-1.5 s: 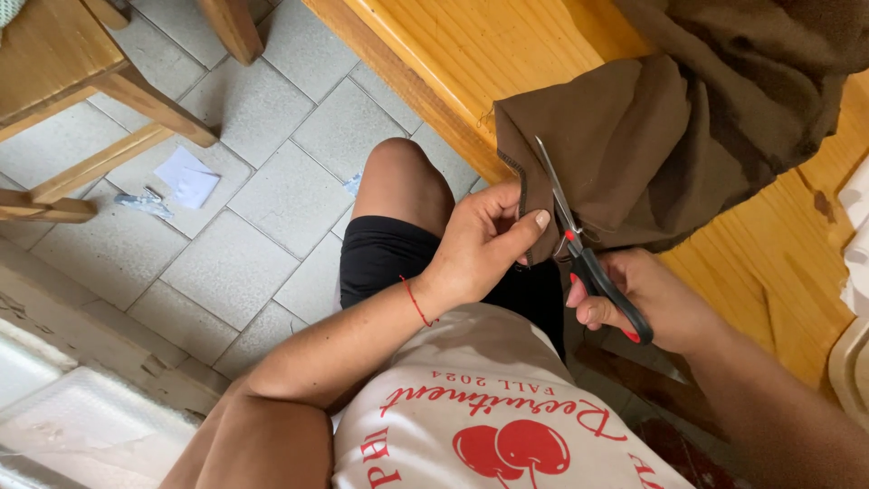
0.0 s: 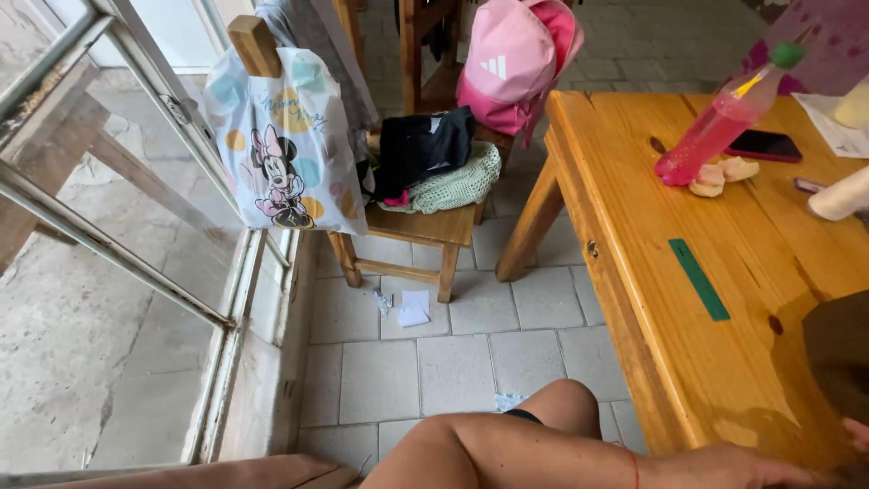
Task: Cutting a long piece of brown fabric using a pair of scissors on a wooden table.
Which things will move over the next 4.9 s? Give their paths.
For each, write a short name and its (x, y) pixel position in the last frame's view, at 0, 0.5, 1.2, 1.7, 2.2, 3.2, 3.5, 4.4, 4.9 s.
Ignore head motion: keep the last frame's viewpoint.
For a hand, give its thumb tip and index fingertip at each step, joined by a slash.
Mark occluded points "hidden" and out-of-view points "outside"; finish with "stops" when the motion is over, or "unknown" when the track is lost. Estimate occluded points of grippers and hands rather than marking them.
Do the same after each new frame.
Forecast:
long brown fabric: (842, 356) (863, 329) outside outside outside outside stops
left hand: outside/(813, 484) outside/(852, 399) (734, 457)/(734, 468) outside (714, 484)/outside outside outside outside outside

